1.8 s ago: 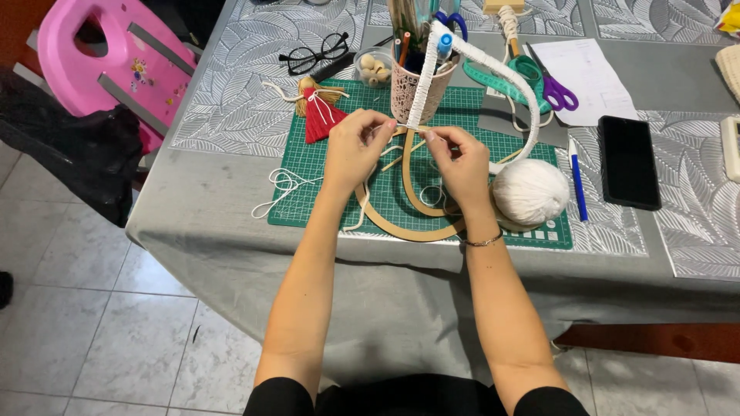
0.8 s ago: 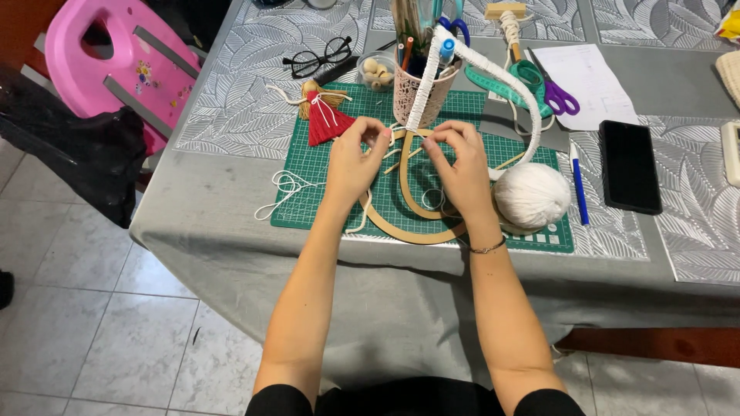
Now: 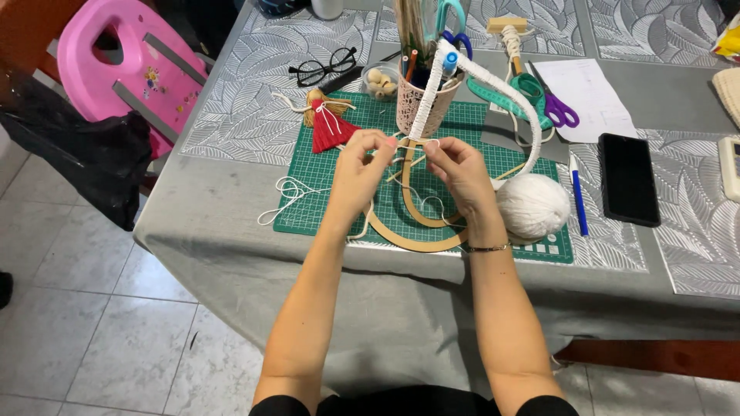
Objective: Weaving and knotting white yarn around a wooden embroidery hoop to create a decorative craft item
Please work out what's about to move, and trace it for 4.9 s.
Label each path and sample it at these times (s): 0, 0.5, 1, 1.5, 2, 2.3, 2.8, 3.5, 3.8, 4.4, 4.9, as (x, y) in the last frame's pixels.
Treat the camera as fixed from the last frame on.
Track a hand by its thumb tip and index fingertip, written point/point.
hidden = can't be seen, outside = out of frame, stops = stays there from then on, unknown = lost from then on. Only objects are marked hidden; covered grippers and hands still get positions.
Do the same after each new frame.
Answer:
left hand: (394, 147)/(393, 162) (408, 137)/(408, 136) (399, 156)/(402, 159) (404, 150)/(390, 142) (405, 149)/(407, 142) (404, 151)/(416, 143) (383, 137)/(394, 144) (387, 145)/(377, 114) (412, 153)/(416, 153) (397, 139)/(406, 124) (403, 135)/(405, 146)
right hand: (424, 145)/(429, 148) (412, 146)/(426, 151) (411, 147)/(425, 150) (420, 150)/(434, 151) (416, 153)/(419, 146) (412, 155)/(418, 145) (476, 148)/(468, 157) (441, 155)/(453, 139) (442, 151)/(445, 151) (434, 154)/(437, 129) (431, 143)/(428, 144)

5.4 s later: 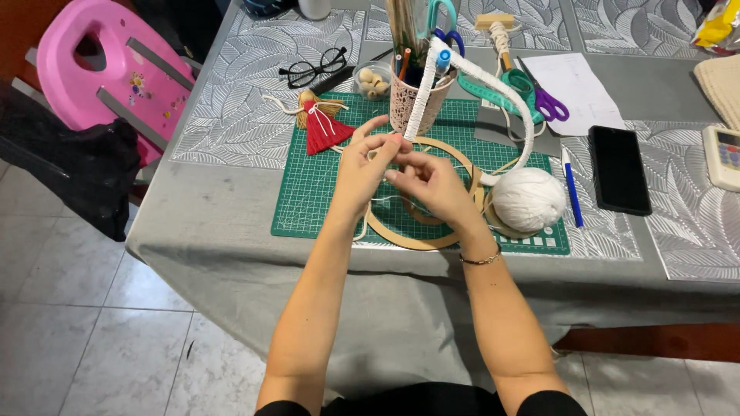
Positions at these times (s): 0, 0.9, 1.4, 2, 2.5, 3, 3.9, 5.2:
white yarn strand: (400, 150) (407, 142) (406, 146) (405, 144) (405, 144) (407, 142) (401, 143) (378, 166)
left hand: (398, 140)/(408, 146) (405, 145)/(379, 155) (406, 146)/(387, 154) (403, 149)/(390, 150) (404, 153)/(403, 138) (399, 146)/(397, 143) (397, 148)/(395, 146) (341, 184)/(337, 179)
right hand: (390, 177)/(386, 162) (421, 141)/(413, 140) (413, 158)/(409, 158) (399, 153)/(406, 144) (401, 163)/(406, 152) (431, 141)/(422, 130) (400, 140)/(399, 144) (403, 144)/(401, 143)

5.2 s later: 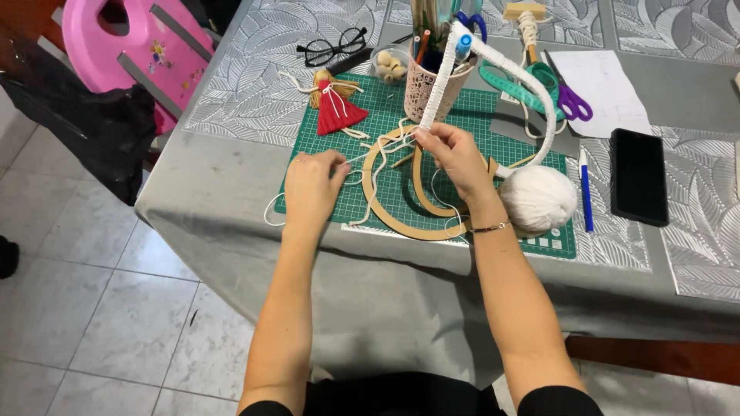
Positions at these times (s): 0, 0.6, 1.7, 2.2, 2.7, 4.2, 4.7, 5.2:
white yarn strand: (387, 154) (423, 132) (420, 129) (418, 129) (419, 131) (413, 139) (418, 133) (419, 136)
left hand: (349, 169)/(345, 164) (408, 130)/(398, 150) (398, 118)/(404, 124) (396, 124)/(392, 118) (405, 137)/(397, 117) (406, 128)/(410, 137) (408, 143)/(406, 139) (414, 139)/(414, 133)
right hand: (414, 132)/(412, 132) (436, 128)/(436, 149) (436, 134)/(439, 133) (469, 119)/(475, 146) (439, 149)/(441, 151) (421, 137)/(438, 137) (428, 136)/(441, 132) (428, 143)/(438, 138)

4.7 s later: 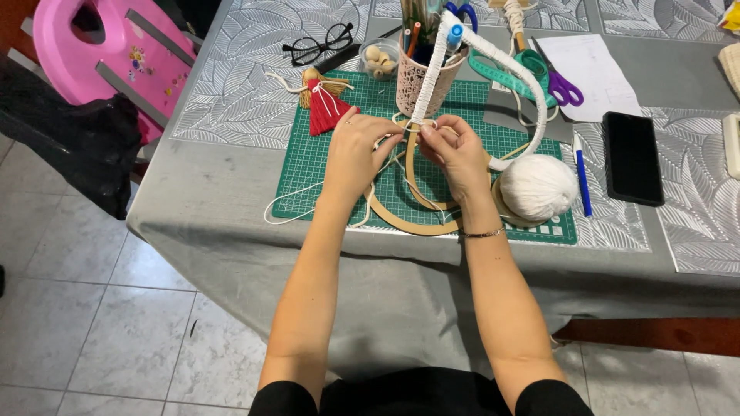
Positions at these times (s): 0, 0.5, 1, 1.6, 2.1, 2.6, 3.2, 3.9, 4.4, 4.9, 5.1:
white yarn strand: (413, 126) (414, 129) (413, 128) (414, 130) (411, 130) (412, 130) (414, 128) (424, 126) (437, 131) (464, 145) (454, 144)
left hand: (403, 137)/(402, 133) (409, 133)/(408, 127) (407, 133)/(419, 124) (406, 138)/(416, 128) (401, 142)/(409, 133) (406, 138)/(406, 130) (414, 135)/(414, 123) (394, 125)/(394, 125) (372, 116)/(379, 129) (356, 110)/(362, 128) (350, 112)/(356, 128)
right hand: (423, 128)/(435, 124) (423, 136)/(433, 130) (420, 132)/(421, 125) (423, 132)/(422, 129) (422, 135)/(425, 127) (422, 139)/(419, 131) (421, 138)/(418, 128) (478, 119)/(465, 129) (593, 138)/(562, 131) (678, 177)/(654, 155) (677, 256)/(661, 240)

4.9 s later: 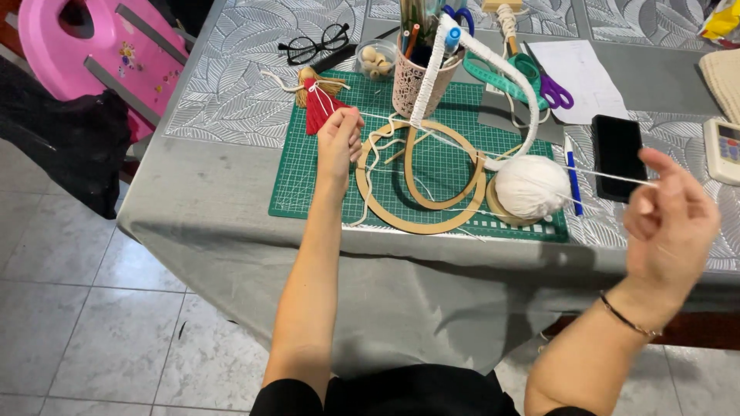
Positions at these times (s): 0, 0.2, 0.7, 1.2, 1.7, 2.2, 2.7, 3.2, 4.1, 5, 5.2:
white yarn strand: (462, 144) (453, 144) (413, 125) (413, 123) (411, 124) (407, 132) (415, 128) (415, 128) (410, 125) (406, 132) (405, 132)
left hand: (356, 109)/(361, 127) (349, 111)/(355, 126) (400, 123)/(406, 98) (403, 117)/(405, 121) (393, 125)/(393, 138) (391, 115)/(402, 129) (409, 133)/(382, 140) (408, 130)/(384, 140) (404, 134)/(402, 118) (406, 123)/(402, 128) (387, 117)/(379, 116)
right hand: (669, 176)/(646, 156) (667, 253)/(652, 237) (439, 140)/(441, 112) (425, 127)/(424, 129) (427, 134)/(431, 123) (419, 138)/(411, 149) (435, 132)/(431, 153) (428, 129)/(423, 136) (414, 136)/(428, 123) (403, 124)/(408, 133) (402, 122)/(413, 140)

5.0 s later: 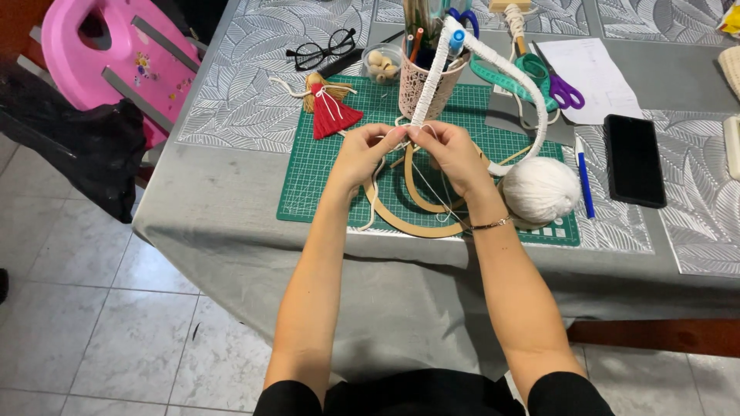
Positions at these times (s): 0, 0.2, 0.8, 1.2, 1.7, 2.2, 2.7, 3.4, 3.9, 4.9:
white yarn strand: (409, 136) (407, 136) (409, 136) (351, 139) (344, 187) (407, 137) (417, 127) (412, 128) (409, 129) (419, 137)
left hand: (409, 127)/(406, 133) (390, 122)/(382, 121) (404, 136)/(403, 137) (207, 129)/(220, 169) (266, 198)/(244, 197) (403, 136)/(395, 140) (402, 121)/(395, 128) (401, 124)/(398, 122) (394, 122)/(390, 122) (422, 161)/(419, 154)
right hand: (406, 129)/(411, 138) (405, 127)/(416, 144) (407, 129)/(408, 134) (409, 129)/(408, 131) (405, 129)/(403, 129) (406, 129)/(404, 129) (469, 117)/(468, 139) (424, 134)/(425, 132) (427, 133)/(432, 136) (437, 142)/(429, 149)

